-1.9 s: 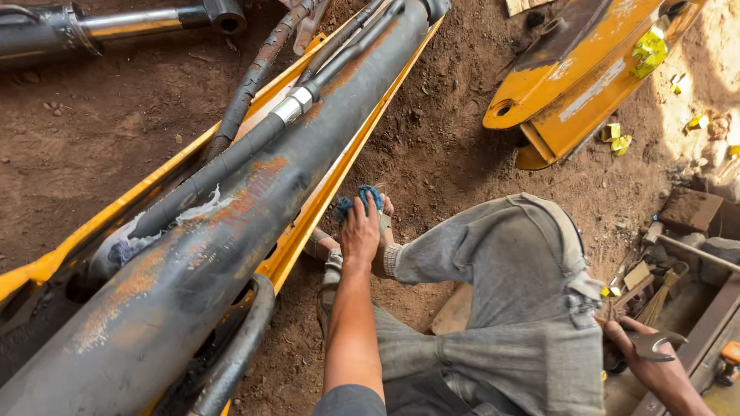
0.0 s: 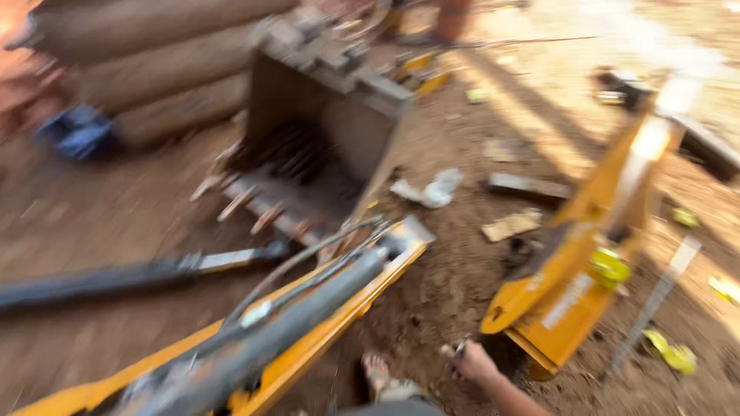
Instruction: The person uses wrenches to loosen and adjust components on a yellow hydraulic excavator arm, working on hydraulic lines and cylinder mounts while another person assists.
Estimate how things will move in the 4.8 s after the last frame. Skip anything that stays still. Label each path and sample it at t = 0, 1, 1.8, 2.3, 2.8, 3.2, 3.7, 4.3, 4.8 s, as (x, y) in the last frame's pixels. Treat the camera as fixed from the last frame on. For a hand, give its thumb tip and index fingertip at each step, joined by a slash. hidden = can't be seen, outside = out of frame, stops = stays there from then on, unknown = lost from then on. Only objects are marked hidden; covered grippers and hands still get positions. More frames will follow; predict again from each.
large open-end wrench: (459, 350) (404, 332) (273, 277) (245, 255) (272, 263) (279, 263) (283, 264) (282, 261) (219, 240)
right hand: (438, 345)/(445, 359) (380, 334)/(385, 339) (257, 286)/(259, 288) (228, 272)/(231, 274) (320, 216)/(306, 223) (296, 218)/(280, 224) (315, 223)/(295, 231) (270, 206)/(264, 215) (196, 229)/(212, 227)

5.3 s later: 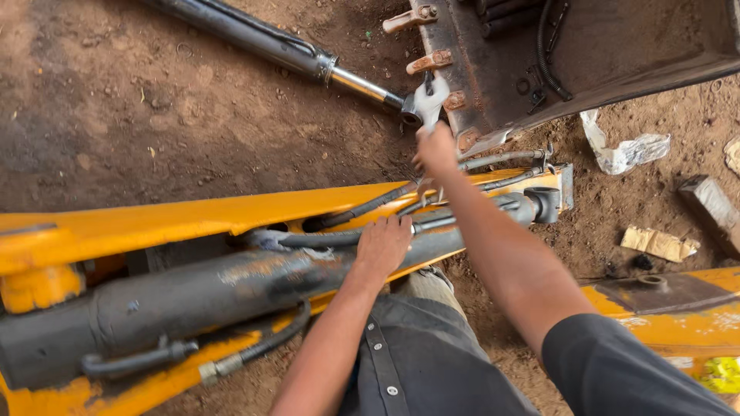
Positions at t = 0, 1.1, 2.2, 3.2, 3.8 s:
large open-end wrench: (430, 133) (547, 314) (518, 350) (511, 327) (520, 347)
left hand: (403, 231)/(401, 222) (420, 249)/(406, 225) (418, 242)/(402, 226) (415, 248)/(404, 226) (414, 249)/(406, 224)
right hand: (413, 118)/(417, 124) (528, 305)/(530, 314) (494, 336)/(490, 337) (508, 324)/(497, 335) (516, 343)/(508, 358)

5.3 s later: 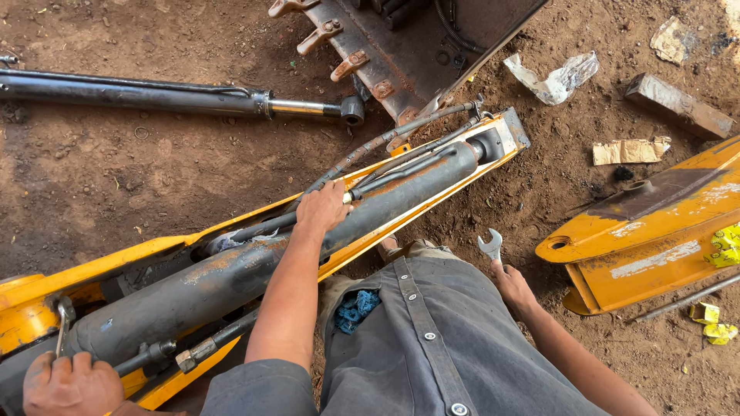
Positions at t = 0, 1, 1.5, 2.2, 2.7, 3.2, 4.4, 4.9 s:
black hydraulic hose with silver fitting: (273, 224) (272, 224) (271, 224) (271, 225) (270, 225) (272, 224) (256, 230) (264, 231)
left hand: (354, 208)/(339, 190) (354, 202)/(339, 190) (355, 206)/(339, 193) (356, 204)/(337, 190) (356, 206)/(338, 187) (356, 207)/(337, 188) (342, 216)/(320, 199) (350, 222)/(334, 195)

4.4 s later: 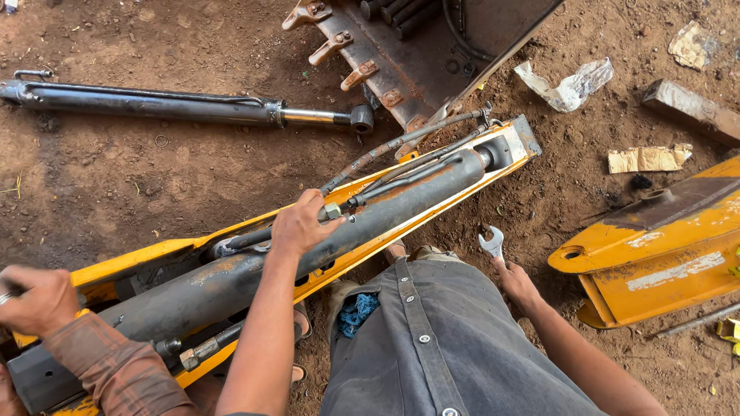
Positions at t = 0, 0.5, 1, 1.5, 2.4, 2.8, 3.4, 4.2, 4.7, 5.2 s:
blue rag: (357, 313) (357, 313) (357, 313) (357, 313) (357, 313) (353, 309) (346, 304) (348, 173) (367, 146) (289, 172)
large open-end wrench: (499, 259) (493, 268) (492, 262) (508, 269) (433, 231) stops
black hydraulic hose with silver fitting: (261, 235) (269, 236) (271, 238) (262, 238) (296, 223) (288, 220) stops
left hand: (344, 222)/(323, 205) (352, 229)/(337, 202) (329, 221)/(309, 199) (314, 223)/(295, 204) (280, 204)/(287, 191) (258, 202)/(280, 187) (222, 234)/(286, 188) (235, 202)/(306, 169) (357, 178)/(409, 145) (278, 178)/(271, 166)
right hand: (492, 253)/(492, 271) (489, 272)/(492, 279) (496, 268)/(500, 275) (508, 272)/(512, 279) (447, 223)/(442, 217) (358, 318)/(345, 327) (328, 254)/(322, 260) (375, 169)/(366, 161) (384, 145)/(382, 135) (311, 162)/(284, 187)

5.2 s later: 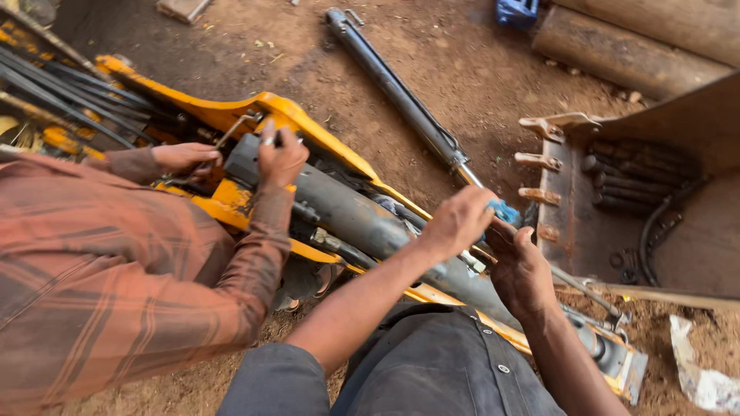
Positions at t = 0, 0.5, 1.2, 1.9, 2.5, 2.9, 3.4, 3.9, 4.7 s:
blue rag: (502, 213) (319, 27) (224, 47) (223, 82) (237, 127) (240, 135) (245, 140) stops
long offset ring wrench: hidden hidden hidden hidden (153, 158) (158, 181) (156, 190) (164, 197) (247, 124)
small combination wrench: (286, 159) (286, 159) (286, 159) (286, 159) (286, 159) (286, 159) (286, 159) (309, 174) (393, 198)
left hand: (494, 209)/(494, 199) outside/(284, 5) (295, 77)/(296, 86) (235, 47)/(224, 60) (250, 107)/(233, 104) (249, 118)/(241, 114) (252, 122)/(244, 115) (249, 125)/(244, 118) (248, 126)/(244, 115)
right hand: (532, 222)/(485, 217) (478, 218)/(453, 219) (530, 284)/(519, 281) (533, 300)/(524, 297) (515, 358)/(513, 364) (471, 296)/(476, 294) (299, 189)/(285, 155) (290, 189)/(301, 180) (381, 192)/(378, 189)

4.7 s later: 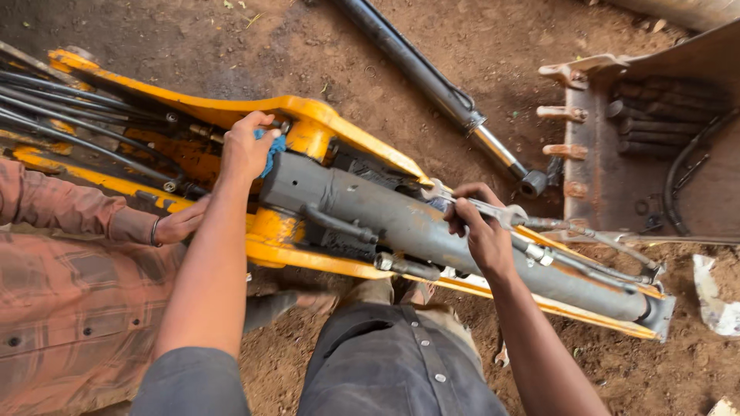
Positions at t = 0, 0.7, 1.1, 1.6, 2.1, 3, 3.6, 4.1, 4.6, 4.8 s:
blue rag: (272, 150) (262, 155) (256, 154) (255, 156) (239, 184) (276, 126) (255, 145) (253, 146) (274, 134) (270, 133)
long offset ring wrench: (275, 128) (272, 131) (233, 146) (260, 132) (233, 187) (289, 52) (249, 192) (240, 192) (292, 70) (290, 69)
small combination wrench: (474, 207) (337, 143) (331, 132) (323, 148) (329, 142) (334, 169) (339, 144) (337, 131) (300, 174) (307, 175)
left hand: (277, 132)/(269, 118) (267, 136)/(268, 124) (264, 137)/(264, 126) (260, 138)/(263, 124) (242, 161)/(254, 139) (284, 93)/(276, 81) (251, 159)/(252, 146) (241, 159)/(252, 156) (278, 106)/(273, 98) (276, 104)/(270, 97)
right hand: (460, 203)/(454, 199) (347, 151)/(342, 151) (347, 144)/(344, 146) (336, 154)/(333, 155) (339, 152)/(337, 153) (350, 170)/(351, 168) (348, 140)/(345, 149) (344, 132)/(344, 142) (309, 186)/(323, 172) (322, 198)/(330, 176)

